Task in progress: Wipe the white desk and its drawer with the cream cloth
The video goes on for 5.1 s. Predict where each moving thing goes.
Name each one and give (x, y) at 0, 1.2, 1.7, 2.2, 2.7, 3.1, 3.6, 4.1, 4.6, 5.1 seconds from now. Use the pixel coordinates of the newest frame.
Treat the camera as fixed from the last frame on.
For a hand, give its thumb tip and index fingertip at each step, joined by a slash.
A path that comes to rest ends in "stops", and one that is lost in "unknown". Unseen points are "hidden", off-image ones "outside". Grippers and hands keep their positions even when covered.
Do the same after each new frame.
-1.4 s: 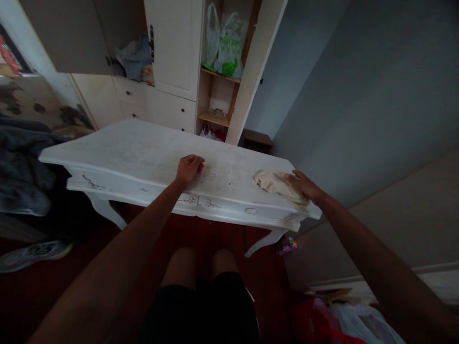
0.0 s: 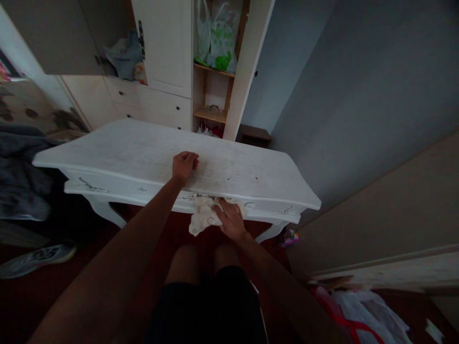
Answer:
cream cloth: (208, 214) (254, 220) (274, 218) (287, 226) (298, 169) (270, 172) (280, 175) stops
right hand: (223, 218)/(212, 207) (265, 223)/(261, 210) (284, 223)/(285, 210) (295, 227)/(301, 215) (303, 173)/(314, 164) (270, 174)/(274, 164) (315, 178)/(307, 182) (314, 180)/(309, 180) (307, 203)/(302, 208) (252, 202)/(246, 207)

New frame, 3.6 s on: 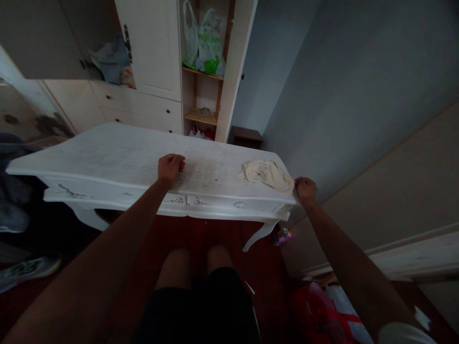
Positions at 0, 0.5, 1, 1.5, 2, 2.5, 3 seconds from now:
white desk drawer: (239, 204) (239, 204) (239, 204) (238, 205) (238, 209) (239, 225) (237, 240)
right hand: (301, 176)/(294, 180) (300, 178)/(296, 178) (292, 201)/(288, 206) (241, 202)/(236, 207) (240, 210)/(236, 216) (245, 242)/(237, 252) (244, 279)/(232, 289)

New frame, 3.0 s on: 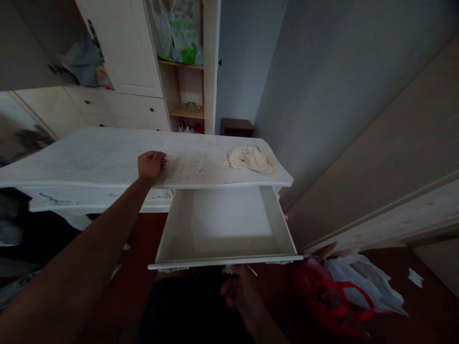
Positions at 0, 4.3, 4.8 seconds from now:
cream cloth: (252, 159) (207, 234) (204, 234)
white desk drawer: (224, 226) (233, 234) (233, 234)
left hand: (162, 155)/(166, 156) (221, 234)/(222, 210) (202, 201)/(200, 193)
right hand: (233, 260)/(224, 271) (228, 272)/(223, 277) unknown

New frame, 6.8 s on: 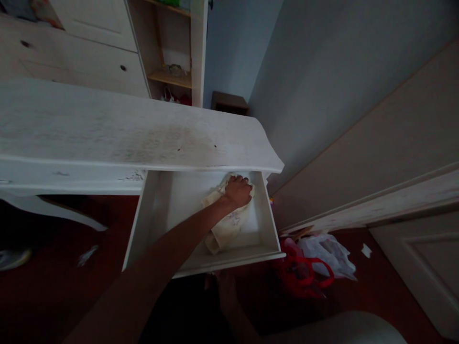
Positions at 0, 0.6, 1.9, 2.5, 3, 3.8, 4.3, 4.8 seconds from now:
cream cloth: (229, 216) (229, 230) (177, 215) (200, 208) (235, 209) (241, 219) (249, 204) (252, 206)
white desk drawer: (203, 220) (204, 218) (214, 218) (215, 218) (212, 218) (207, 218) (204, 222) (204, 221)
left hand: (250, 195)/(248, 191) (256, 231)/(253, 231) (174, 218)/(187, 193) (207, 194)/(205, 175) (247, 201)/(250, 182) (244, 209)/(251, 195) (252, 186)/(249, 171) unknown

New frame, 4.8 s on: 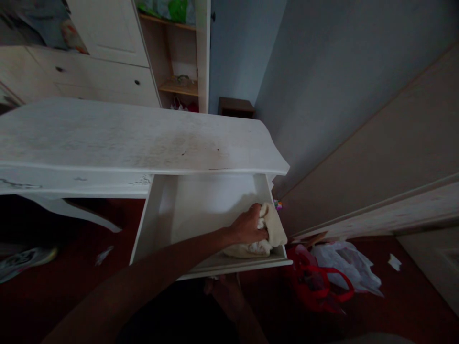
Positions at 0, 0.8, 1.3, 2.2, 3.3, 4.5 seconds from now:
cream cloth: (256, 209) (261, 213) (258, 227) hidden (185, 208) (166, 213)
white desk drawer: (208, 224) (206, 224) (205, 223) (220, 220) (222, 225) (225, 228)

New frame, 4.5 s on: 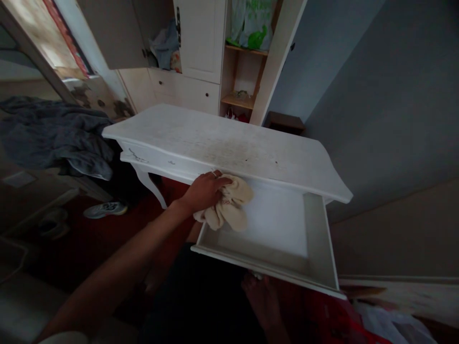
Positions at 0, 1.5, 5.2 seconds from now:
cream cloth: (228, 204) (320, 273) (230, 149)
white desk drawer: (268, 234) (254, 222) hidden
left hand: (217, 191)/(230, 182) (336, 274)/(339, 266) (231, 138)/(220, 126)
right hand: (262, 276)/(257, 274) (263, 266)/(254, 262) unknown

